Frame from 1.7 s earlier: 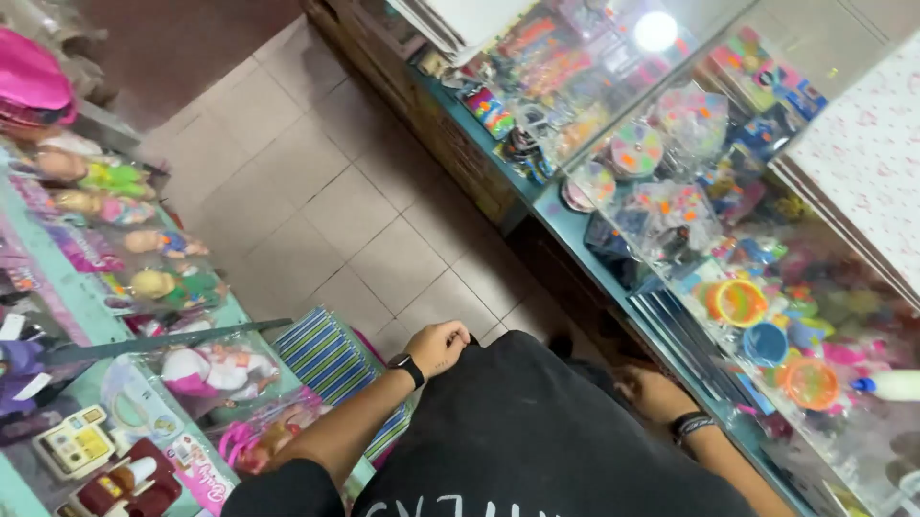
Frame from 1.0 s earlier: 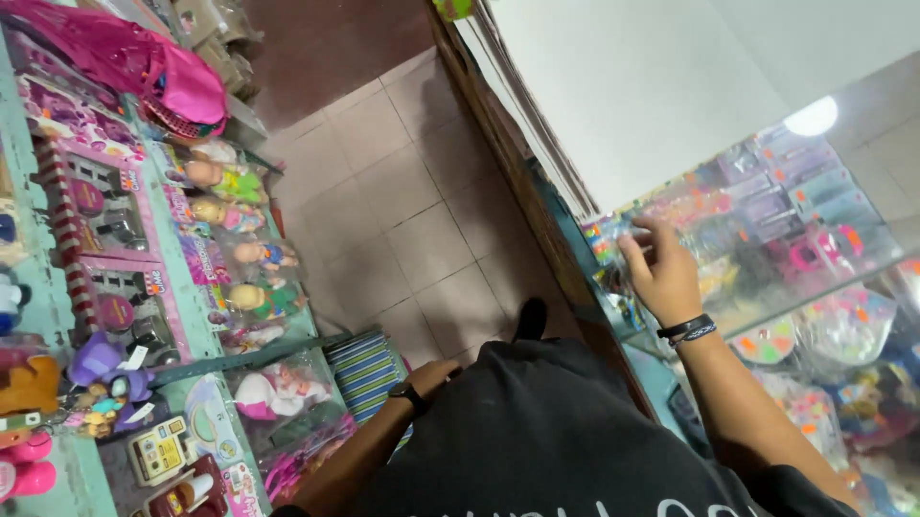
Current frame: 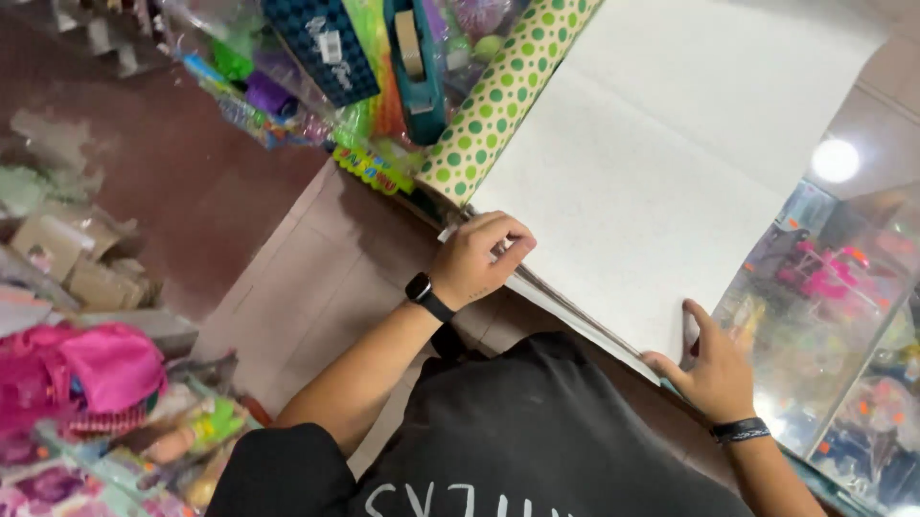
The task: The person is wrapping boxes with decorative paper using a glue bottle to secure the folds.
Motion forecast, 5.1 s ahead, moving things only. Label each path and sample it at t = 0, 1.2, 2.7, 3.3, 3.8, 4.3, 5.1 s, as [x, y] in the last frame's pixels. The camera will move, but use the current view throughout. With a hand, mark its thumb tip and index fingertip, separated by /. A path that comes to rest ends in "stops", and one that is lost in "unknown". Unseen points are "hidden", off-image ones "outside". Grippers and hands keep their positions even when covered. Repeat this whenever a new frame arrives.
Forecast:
left hand: [529, 240]/[528, 246] [547, 194]/[492, 148] [576, 166]/[533, 110] [587, 184]/[582, 129] [574, 317]/[622, 256] [577, 309]/[596, 288] [579, 306]/[603, 281]
right hand: [646, 358]/[689, 304] [666, 360]/[694, 326] [707, 318]/[717, 304] [694, 335]/[710, 311] [652, 347]/[716, 317] [642, 354]/[714, 328] [643, 346]/[684, 350]

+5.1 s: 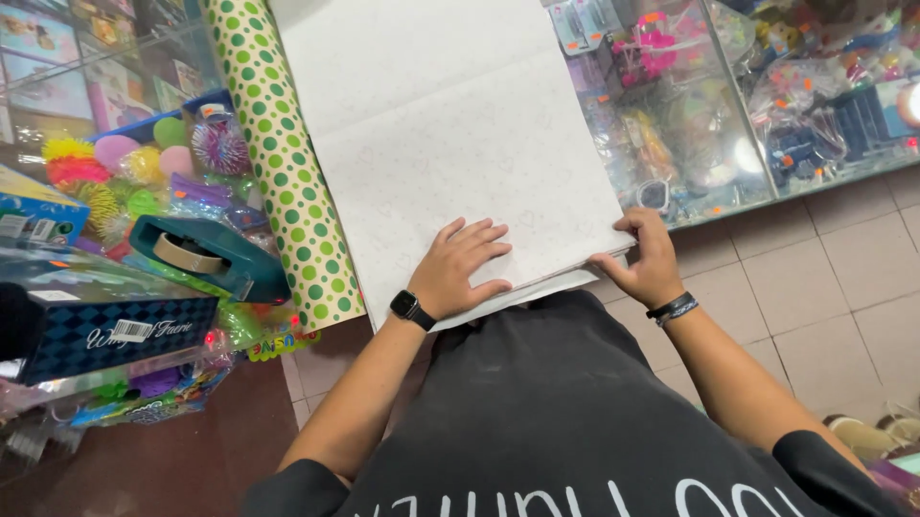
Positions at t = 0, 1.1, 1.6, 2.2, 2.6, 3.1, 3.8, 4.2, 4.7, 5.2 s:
left hand: [513, 288]/[511, 250] [408, 236]/[348, 208] [397, 227]/[349, 209] [485, 245]/[441, 199] [585, 281]/[577, 227] [789, 350]/[807, 299] outside outside outside outside
right hand: [589, 257]/[618, 227] [596, 235]/[602, 173] [591, 220]/[593, 179] [594, 241]/[596, 203] [630, 307]/[628, 261] [765, 415]/[752, 406] [849, 392]/[830, 385] outside outside outside

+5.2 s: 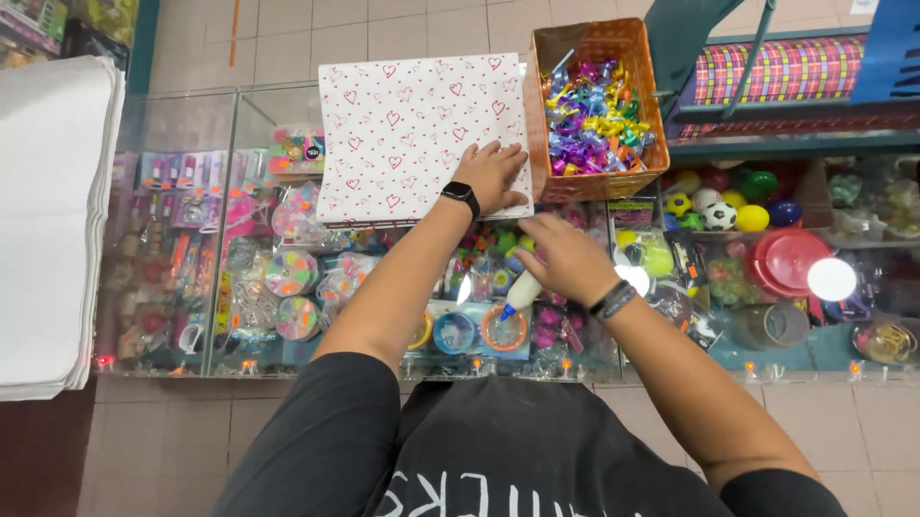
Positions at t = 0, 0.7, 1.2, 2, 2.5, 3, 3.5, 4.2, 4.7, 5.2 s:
left hand: [527, 199]/[525, 153] [505, 144]/[522, 116] [521, 103]/[530, 78] [518, 57]/[518, 48] [517, 64]/[516, 69] [519, 85]/[531, 53] [529, 110]/[528, 81] [534, 66]/[526, 35] [496, 98]/[497, 72] [520, 302]/[545, 302]
right hand: [519, 253]/[518, 226] [500, 216]/[513, 183] [502, 216]/[514, 180] [503, 221]/[514, 182] [498, 222]/[507, 182] [499, 222]/[510, 183] [498, 223]/[512, 183] [511, 243]/[522, 209] [559, 332]/[564, 307] [553, 345]/[562, 331]

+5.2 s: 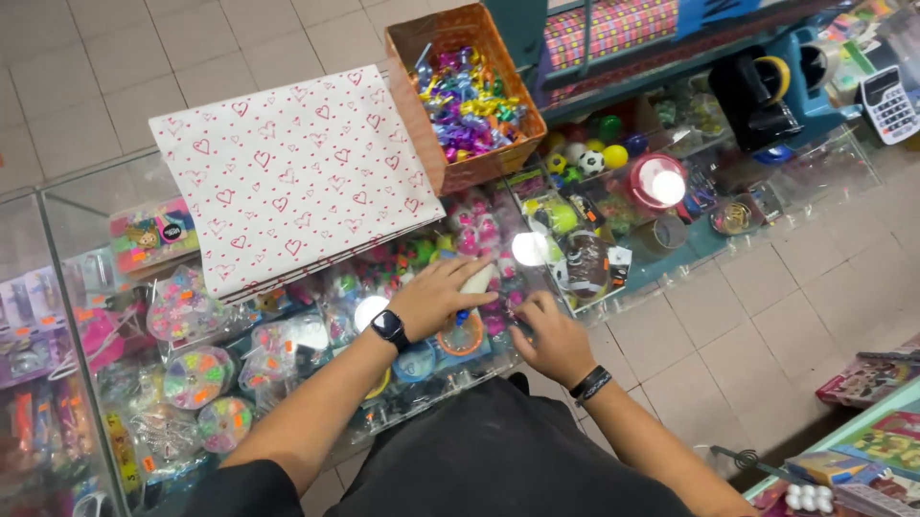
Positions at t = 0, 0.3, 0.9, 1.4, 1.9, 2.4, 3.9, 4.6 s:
white glue bottle with blue cap: [476, 283] [528, 282] [642, 289] [623, 193] [642, 147] [642, 147] [653, 124] [653, 123]
left hand: [470, 305]/[493, 296] [517, 301]/[533, 272] [617, 360]/[595, 315] [505, 474]/[501, 467] [501, 459]/[492, 453] [529, 400]/[542, 394] [620, 138]/[609, 127] [620, 138]/[612, 128]
right hand: [513, 332]/[516, 316] [565, 364]/[556, 332] [601, 299]/[607, 281] [591, 230]/[599, 215] [572, 232]/[569, 209] [576, 247]/[577, 226] [771, 192]/[765, 191] [770, 187]/[764, 193]

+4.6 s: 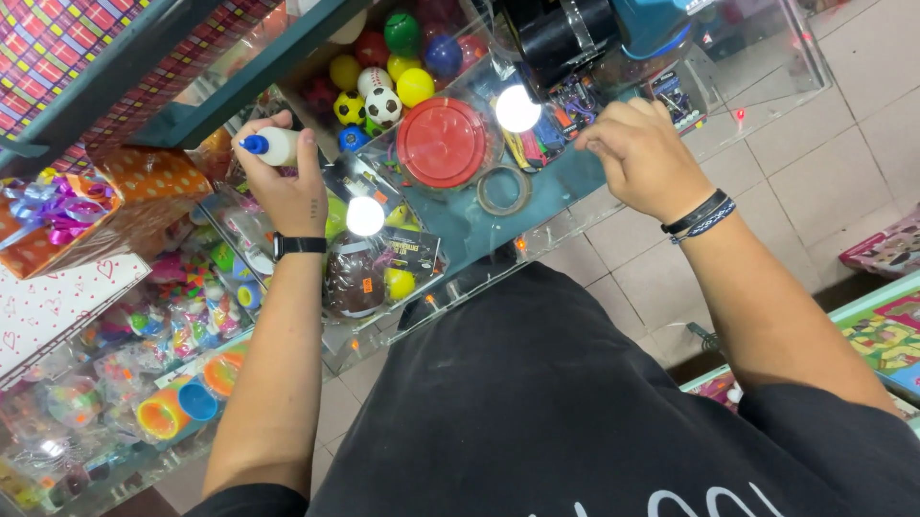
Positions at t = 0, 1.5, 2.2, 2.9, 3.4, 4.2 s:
right hand: [585, 141]/[582, 148] [595, 149]/[589, 143] [577, 133]/[584, 127] [575, 145]/[579, 136] [583, 128]/[582, 126] [600, 137]/[585, 144]

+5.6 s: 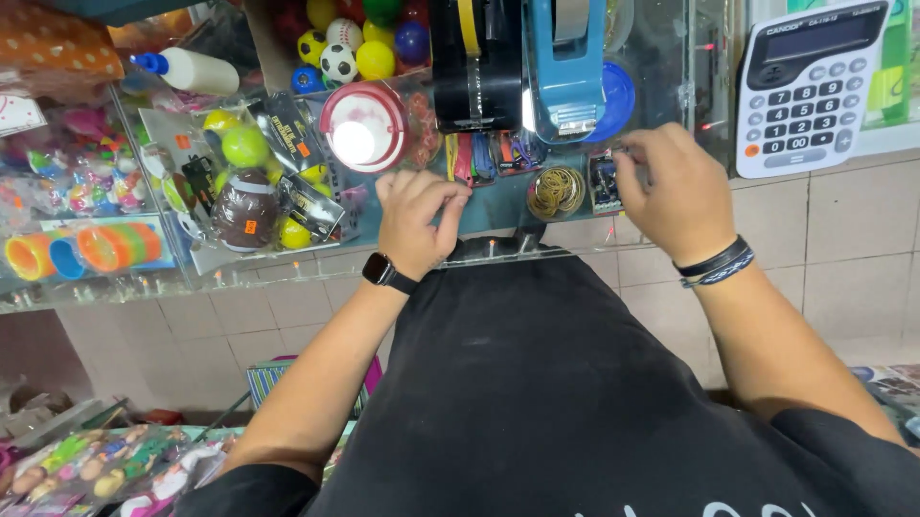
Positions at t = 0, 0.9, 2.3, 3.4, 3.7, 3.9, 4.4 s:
left hand: [465, 192]/[467, 195] [451, 196]/[464, 197] [306, 367]/[302, 371] [201, 386]/[210, 386] [141, 326]/[156, 320] [15, 325]/[35, 333] outside
right hand: [624, 156]/[627, 147] [623, 159]/[613, 164] [327, 232]/[329, 233] [72, 154]/[58, 145] [75, 161]/[66, 162] [100, 162]/[90, 160] [101, 198]/[95, 191]

